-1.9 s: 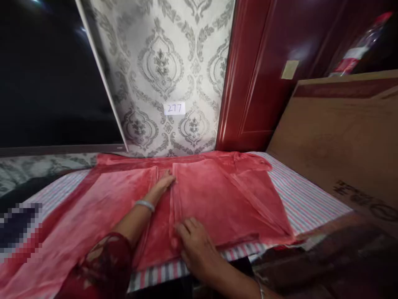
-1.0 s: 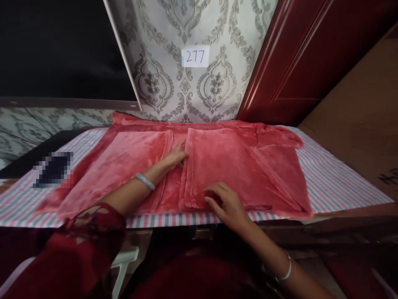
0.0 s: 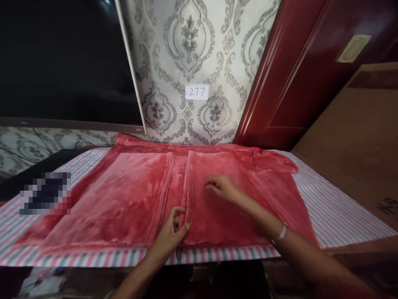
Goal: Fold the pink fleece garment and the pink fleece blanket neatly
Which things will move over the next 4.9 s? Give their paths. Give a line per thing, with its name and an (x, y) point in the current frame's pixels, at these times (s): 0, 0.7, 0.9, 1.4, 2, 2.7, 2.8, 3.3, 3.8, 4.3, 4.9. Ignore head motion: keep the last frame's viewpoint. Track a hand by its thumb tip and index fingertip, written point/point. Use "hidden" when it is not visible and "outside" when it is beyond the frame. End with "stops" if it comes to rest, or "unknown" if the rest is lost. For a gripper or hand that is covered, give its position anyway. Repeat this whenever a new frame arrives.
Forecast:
left hand: (191, 221)/(186, 211) (192, 229)/(190, 231) (189, 232)/(192, 230) (188, 234)/(184, 210) (177, 233)/(181, 215) (211, 195)/(208, 174) (209, 197)/(207, 177) (207, 204)/(206, 184) (205, 226)/(207, 206) (219, 190)/(213, 174) (206, 165)/(202, 155)
right hand: (208, 186)/(202, 187) (194, 155)/(193, 155) (192, 153)/(192, 155) (191, 155)/(189, 155) (186, 154)/(185, 151) (235, 193)/(233, 176) (231, 208)/(229, 189) (243, 212)/(237, 198) (236, 228)/(227, 212) (223, 191)/(223, 177) (223, 164)/(222, 156)

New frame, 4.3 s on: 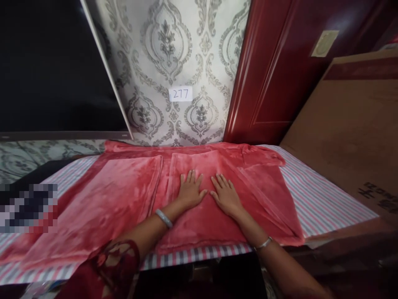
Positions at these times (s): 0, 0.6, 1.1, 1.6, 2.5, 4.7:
pink fleece garment: (162, 199) (161, 201) (164, 202) (161, 199) (161, 199) (116, 214)
left hand: (207, 189)/(202, 174) (194, 166)/(190, 156) (187, 163)/(180, 158) (207, 203)/(201, 184) (187, 228)/(184, 203) (51, 254)/(57, 243)
right hand: (212, 190)/(211, 177) (210, 164)/(209, 156) (206, 168)/(208, 161) (207, 168)/(209, 162) (209, 212)/(206, 195) (89, 184)/(86, 180)

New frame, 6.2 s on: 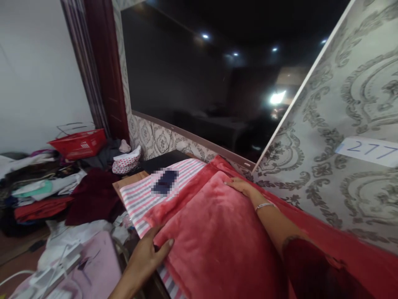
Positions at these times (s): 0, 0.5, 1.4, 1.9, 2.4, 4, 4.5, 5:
pink fleece garment: (215, 237) (256, 253) outside outside outside hidden (314, 290) outside
left hand: (172, 236)/(166, 226) (187, 248)/(182, 234) (249, 268)/(257, 265) (260, 264)/(240, 247) (294, 296)/(255, 276) unknown
right hand: (221, 182)/(223, 184) (342, 196)/(333, 188) unknown

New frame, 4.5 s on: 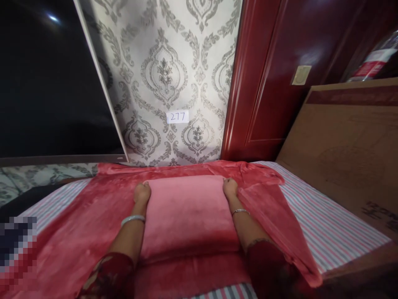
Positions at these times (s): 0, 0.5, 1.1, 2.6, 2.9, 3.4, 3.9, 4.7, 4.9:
pink fleece garment: (188, 216) (184, 217) (189, 216) (188, 215) (187, 226) (186, 232) stops
left hand: (146, 184)/(145, 188) (147, 191)/(145, 193) (133, 244)/(126, 251) (123, 258)/(133, 237) (113, 279)/(122, 257) (151, 248)/(150, 217) (175, 250)/(167, 220) (174, 290)/(182, 253) (174, 290)/(180, 253)
right hand: (221, 180)/(224, 182) (230, 192)/(231, 201) (251, 234)/(252, 240) (252, 244)/(241, 228) (260, 265)/(248, 250) (225, 241)/(219, 215) (198, 253)/(191, 227) (171, 219)/(163, 203) (174, 206)/(170, 193)

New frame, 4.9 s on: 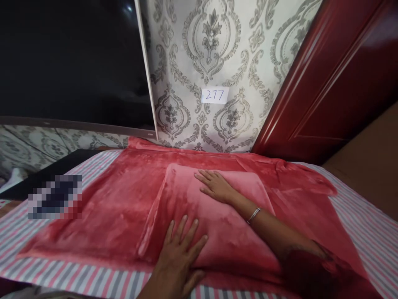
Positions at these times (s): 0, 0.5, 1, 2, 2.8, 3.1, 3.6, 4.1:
left hand: (197, 267)/(207, 237) (197, 266)/(207, 237) (197, 209)/(205, 192) (199, 188)/(199, 174) (251, 271)/(270, 252) (254, 272)/(273, 252) (232, 198)/(240, 187) (221, 182)/(224, 172)
right hand: (199, 189)/(195, 175) (200, 184)/(198, 168) (179, 260)/(164, 235) (208, 224)/(198, 217) (229, 181)/(225, 171) (230, 181)/(226, 171) (218, 248)/(202, 223) unknown

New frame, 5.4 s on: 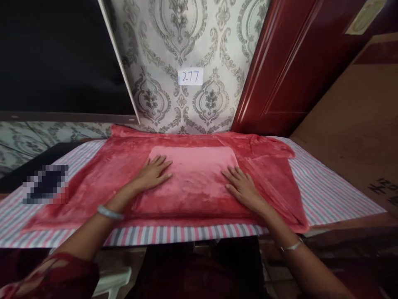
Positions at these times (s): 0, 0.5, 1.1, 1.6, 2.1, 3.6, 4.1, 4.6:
left hand: (172, 177)/(172, 163) (159, 193)/(161, 179) (143, 191)/(135, 183) (139, 214)/(137, 190) (132, 204)/(142, 191) (158, 151)/(156, 153) (177, 160)/(170, 150) (174, 162)/(169, 153)
right hand: (223, 186)/(220, 173) (237, 198)/(233, 183) (244, 197)/(248, 183) (246, 216)/(244, 196) (251, 208)/(240, 191) (228, 155)/(227, 152) (210, 159)/(214, 151) (213, 161)/(216, 153)

